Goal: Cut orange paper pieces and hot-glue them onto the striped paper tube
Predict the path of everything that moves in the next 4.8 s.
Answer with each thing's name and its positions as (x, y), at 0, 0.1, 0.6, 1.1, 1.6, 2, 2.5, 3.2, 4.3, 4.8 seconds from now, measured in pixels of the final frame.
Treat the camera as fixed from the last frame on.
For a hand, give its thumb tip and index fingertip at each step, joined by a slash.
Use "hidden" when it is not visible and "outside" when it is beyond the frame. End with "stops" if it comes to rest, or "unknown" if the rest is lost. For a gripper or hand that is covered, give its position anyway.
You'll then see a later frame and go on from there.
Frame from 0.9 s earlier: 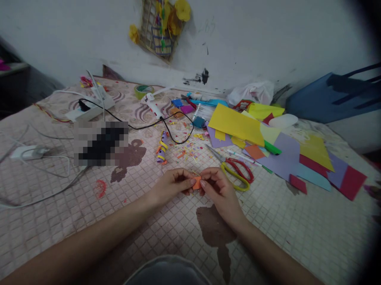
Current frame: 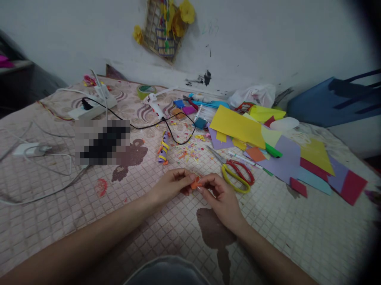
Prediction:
left hand: (198, 177)/(195, 184) (198, 177)/(194, 184) (198, 177)/(194, 184) (198, 179)/(194, 183) (198, 183)/(194, 178) (197, 184)/(195, 176) (199, 186)/(196, 181) stops

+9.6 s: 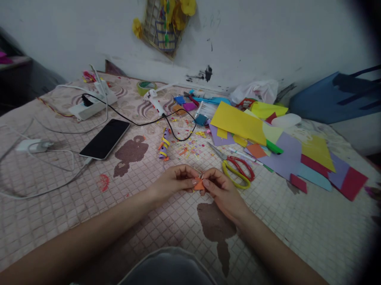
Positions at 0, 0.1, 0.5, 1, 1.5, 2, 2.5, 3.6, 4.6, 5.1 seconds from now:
right hand: (203, 181)/(204, 182) (204, 181)/(205, 181) (203, 182)/(205, 183) (204, 180)/(205, 182) (202, 185)/(205, 179) (204, 183)/(201, 183) (205, 183)/(202, 182) (202, 181)/(201, 190) (201, 184)/(201, 186) (204, 184)/(199, 184)

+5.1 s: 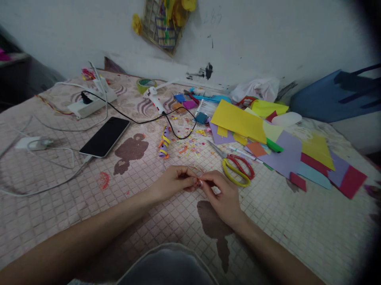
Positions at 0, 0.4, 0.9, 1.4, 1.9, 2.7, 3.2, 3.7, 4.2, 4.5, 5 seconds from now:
small orange paper piece: (198, 181) (197, 179) (195, 175) (193, 176) (199, 177) (197, 181) (194, 173) (201, 169) (205, 176) (205, 177) (201, 167)
scissors with yellow and red handles: (231, 162) (231, 162) (231, 162) (231, 162) (231, 162) (231, 162) (232, 163) (235, 160) (231, 165) (225, 169) (228, 170)
left hand: (200, 181)/(198, 184) (199, 178)/(197, 181) (197, 174)/(196, 178) (196, 172)/(197, 175) (200, 182)/(198, 181) (199, 181)/(196, 185) (199, 174)/(194, 177) (205, 168)/(198, 171) (208, 177)/(203, 179) (208, 179)/(203, 182) (203, 165)/(198, 167)
right hand: (204, 182)/(199, 182) (204, 186)/(194, 179) (205, 185)/(193, 177) (199, 182)/(192, 177) (201, 176)/(198, 180) (199, 180)/(198, 186) (230, 165)/(233, 166) (237, 164)/(242, 165) (209, 176)/(211, 169) (206, 177)/(211, 169) (212, 175)/(214, 170)

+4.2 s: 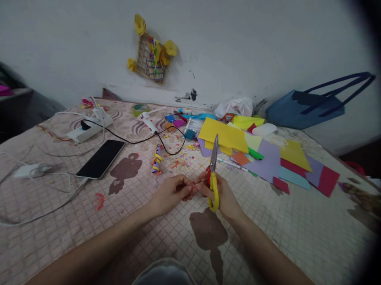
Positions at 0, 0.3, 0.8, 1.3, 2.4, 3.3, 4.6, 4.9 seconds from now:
small orange paper piece: (193, 188) (194, 189) (188, 179) (178, 162) stops
scissors with yellow and red handles: (213, 176) (209, 179) (210, 179) (197, 191) (195, 192) (195, 192) (197, 191) (199, 189)
left hand: (195, 188)/(192, 191) (196, 190)/(192, 193) (190, 177)/(186, 180) (177, 162)/(177, 164) (180, 164)/(180, 166) (180, 165)/(180, 167) (179, 163)/(178, 166) (178, 162)/(177, 165)
right hand: (195, 187)/(199, 181) (194, 188)/(199, 181) (199, 185)/(201, 181) (190, 199)/(191, 202) (188, 199)/(194, 205) (189, 199)/(194, 204) (192, 201)/(200, 206) (192, 197)/(203, 204)

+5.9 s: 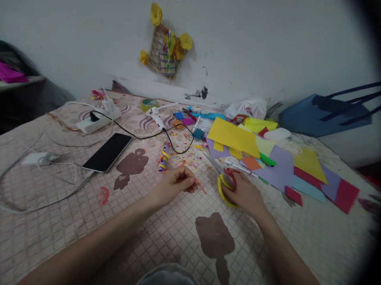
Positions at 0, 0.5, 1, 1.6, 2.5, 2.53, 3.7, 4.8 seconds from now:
small orange paper piece: (196, 182) (203, 193) (204, 197) (204, 197) (204, 196) (203, 196) (201, 192) (201, 194)
left hand: (198, 179)/(195, 182) (205, 191)/(204, 196) (204, 194)/(204, 198) (202, 195)/(205, 200) (202, 195)/(202, 196) (202, 195)/(202, 196) (204, 191)/(202, 195) (201, 193)/(202, 196)
right hand: (223, 184)/(227, 173) (210, 191)/(205, 194) (207, 197)/(206, 200) (206, 198)/(205, 202) (206, 200)/(206, 201) (205, 200)/(205, 202) (205, 197)/(202, 193) (205, 194)/(204, 193)

